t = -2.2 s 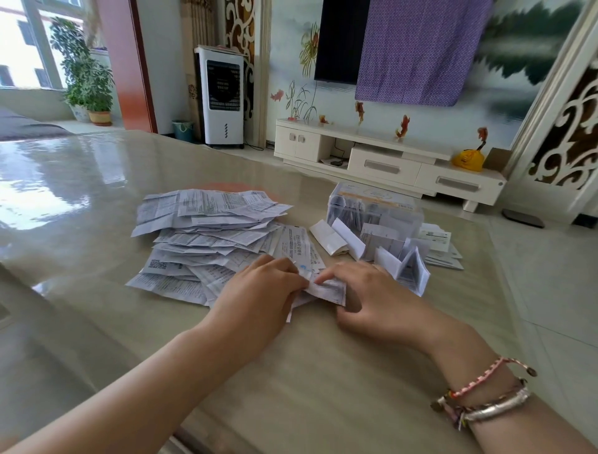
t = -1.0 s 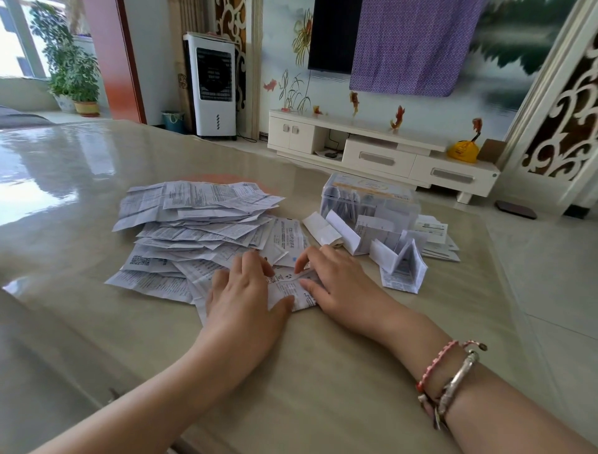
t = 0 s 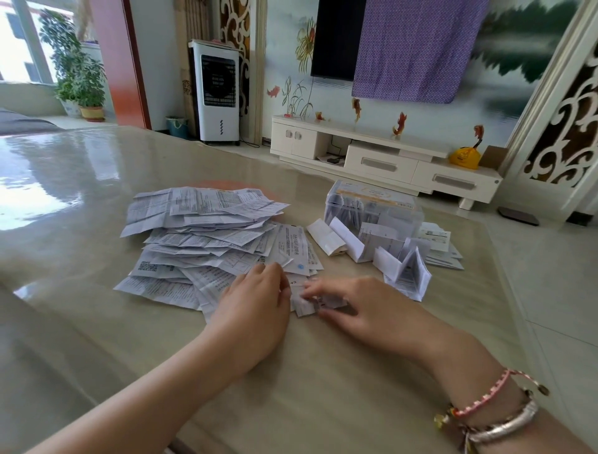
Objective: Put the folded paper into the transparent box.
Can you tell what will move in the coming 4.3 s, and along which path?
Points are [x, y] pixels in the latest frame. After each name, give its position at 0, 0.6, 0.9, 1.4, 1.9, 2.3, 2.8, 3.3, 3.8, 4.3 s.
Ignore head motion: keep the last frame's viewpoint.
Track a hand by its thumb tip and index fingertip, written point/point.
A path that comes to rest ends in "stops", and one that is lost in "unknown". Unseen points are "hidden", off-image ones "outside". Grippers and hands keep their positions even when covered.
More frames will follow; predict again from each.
small printed paper leaflet: [308, 297] [338, 266] [357, 266] [357, 266] [357, 266] [357, 266] [357, 266] hidden hidden hidden
white paper leaflet with blank back: hidden hidden hidden [273, 230] [294, 298] [290, 294] [292, 297] [292, 295] [317, 290] [318, 294]
left hand: [287, 277]/[286, 275] [255, 236]/[251, 215] [262, 223]/[256, 228] [260, 239]/[270, 237] [293, 307]/[301, 264] [282, 303]/[278, 265] [302, 315]/[286, 280] [308, 311]/[295, 283] [305, 299]/[308, 301] [306, 302]/[293, 297]
right hand: [319, 305]/[300, 288] [335, 266]/[330, 250] [304, 273]/[296, 263] [305, 272]/[302, 243] [305, 298]/[304, 304] [301, 290]/[320, 293] [297, 297]/[303, 265] [313, 290]/[307, 285] [329, 289]/[321, 279] [320, 288]/[319, 276]

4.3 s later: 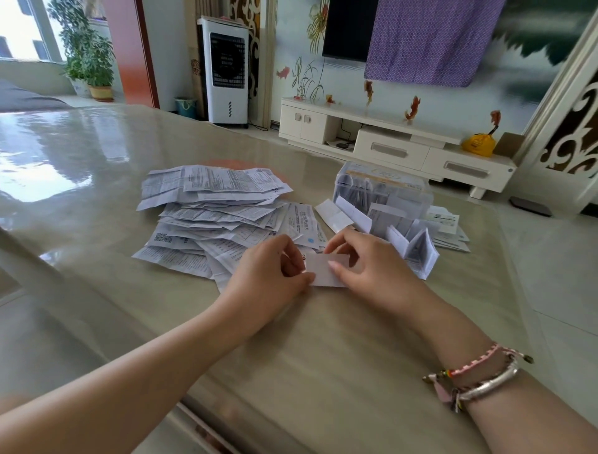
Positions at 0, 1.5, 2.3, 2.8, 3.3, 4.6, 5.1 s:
white paper leaflet with blank back: [325, 270] [354, 243] [365, 244] stops
white leaflet with dense print: hidden hidden [237, 200] [295, 200] [310, 256] [332, 296] [330, 287]
left hand: [314, 275]/[302, 270] [226, 180]/[228, 180] [206, 197]/[208, 203] [254, 215]/[263, 213] [281, 273]/[285, 273] [325, 299]/[330, 279] [327, 298]/[321, 291]
right hand: [328, 262]/[327, 251] [352, 240]/[348, 229] [256, 203]/[255, 198] [260, 221]/[255, 200] [324, 278]/[314, 279] [340, 302]/[345, 280] [353, 302]/[345, 292]

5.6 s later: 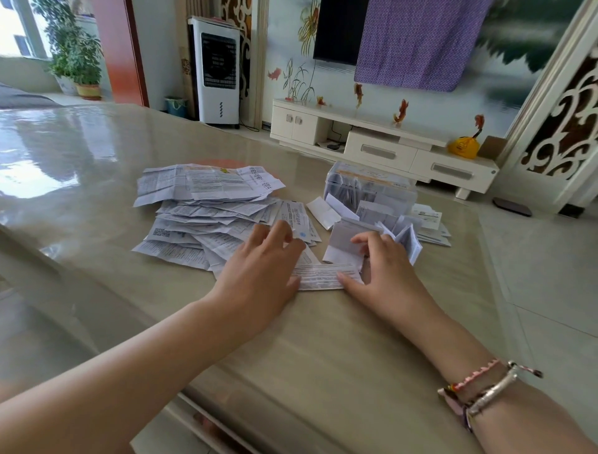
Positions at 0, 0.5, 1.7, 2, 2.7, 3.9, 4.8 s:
white leaflet with dense print: [320, 277] [324, 276] [326, 285] [322, 289] [324, 277] [431, 249] [427, 245]
left hand: [306, 269]/[308, 238] [306, 268]/[305, 253] [308, 288]/[315, 280] [324, 302]/[321, 266] [299, 250]/[301, 226] [315, 253]/[307, 225] [258, 270]/[241, 215]
right hand: [336, 274]/[349, 242] [356, 274]/[350, 238] [320, 302]/[319, 261] [311, 308]/[319, 239] [332, 284]/[316, 269] [444, 270]/[430, 237] [239, 203]/[234, 180]

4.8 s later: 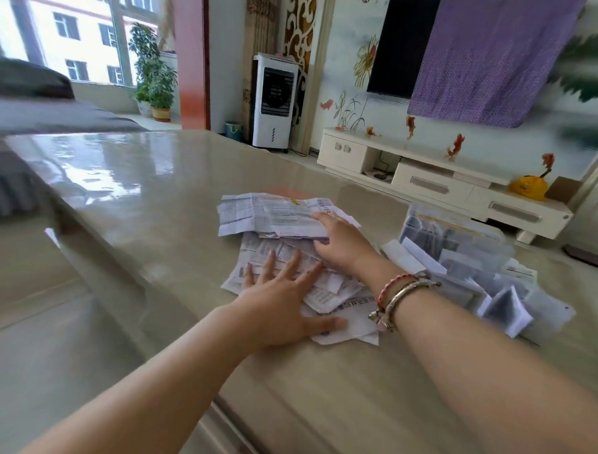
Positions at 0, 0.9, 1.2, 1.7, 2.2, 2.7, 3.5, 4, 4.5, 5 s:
leaflet with yellow-green logo: [304, 210] [319, 258] [324, 277] [346, 268] [337, 300] [340, 301] [342, 301] [350, 310] [353, 311] [353, 316]
left hand: [344, 322]/[323, 256] [317, 296]/[285, 228] [328, 330]/[321, 255] [327, 282]/[315, 303] [325, 302]/[316, 240] [341, 327]/[335, 303] [322, 287]/[307, 262] [333, 293]/[323, 264] [342, 305]/[342, 278] [339, 304]/[333, 280]
right hand: [315, 241]/[310, 217] [369, 287]/[348, 272] [362, 309]/[348, 299] [369, 286]/[382, 261] [355, 306]/[363, 273] [361, 320]/[342, 305] [355, 303]/[355, 273] [376, 327]/[351, 307] [356, 319]/[352, 291] [361, 327]/[369, 289]

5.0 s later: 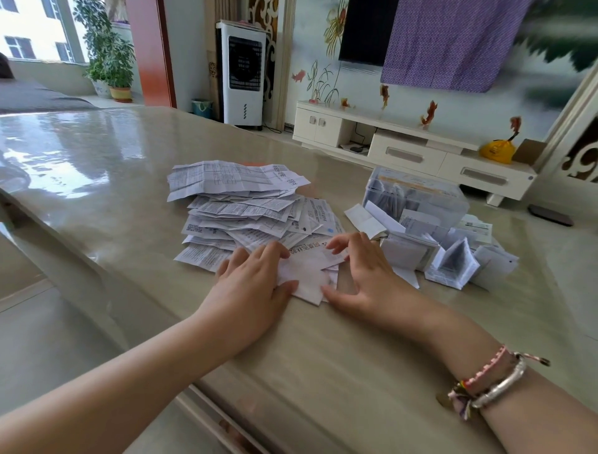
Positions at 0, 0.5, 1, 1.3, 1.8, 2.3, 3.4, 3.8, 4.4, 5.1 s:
leaflet with yellow-green logo: [306, 276] [306, 278] [344, 268] [360, 210] [351, 215] hidden hidden [365, 228] stops
large creased medicine leaflet: [235, 179] [235, 179] [235, 179] [235, 179] [235, 179] [222, 175] [257, 217] [269, 236] [267, 229] [266, 237]
left hand: [296, 267]/[290, 244] [298, 268]/[293, 247] [266, 218]/[267, 214] [253, 202]/[249, 197] [239, 200]/[239, 199] [170, 204]/[178, 201] [206, 207]/[212, 176] [225, 241]/[238, 225] [231, 237]/[216, 236] [267, 268]/[273, 243]
right hand: [319, 288]/[326, 250] [315, 289]/[316, 266] [332, 268]/[325, 270] [382, 212]/[377, 213] [358, 206]/[344, 209] [236, 192]/[238, 161] [309, 238]/[315, 237] [305, 258]/[313, 247] [314, 232]/[325, 242] [282, 274]/[279, 244]

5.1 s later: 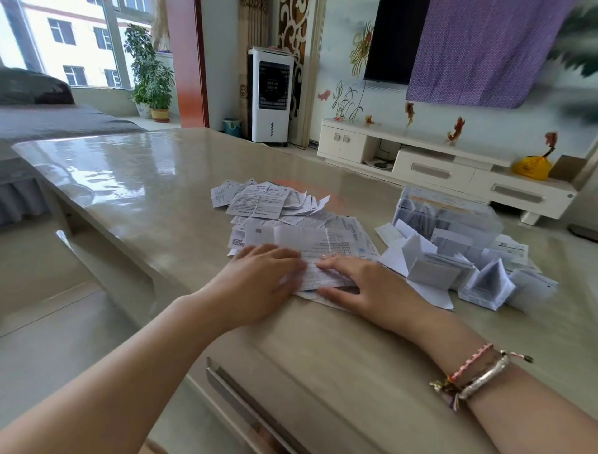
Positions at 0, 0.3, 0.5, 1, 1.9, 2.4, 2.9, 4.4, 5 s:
large creased medicine leaflet: [306, 253] [309, 252] [314, 253] [307, 266] [343, 276] [365, 279] [323, 280] [318, 288] [324, 295]
left hand: [307, 282]/[310, 258] [301, 271]/[300, 271] [292, 252]/[282, 267] [279, 252]/[267, 219] [325, 271]/[318, 251] [348, 294]/[328, 274] [310, 240]/[296, 248] [308, 270]/[297, 263] [312, 276]/[296, 280]
right hand: [320, 287]/[315, 259] [334, 277]/[328, 262] [342, 258]/[348, 263] [341, 250]/[356, 246] [353, 254]/[356, 264] [371, 216]/[359, 235] [352, 238]/[347, 242] [310, 286]/[320, 250] [324, 305]/[309, 276]

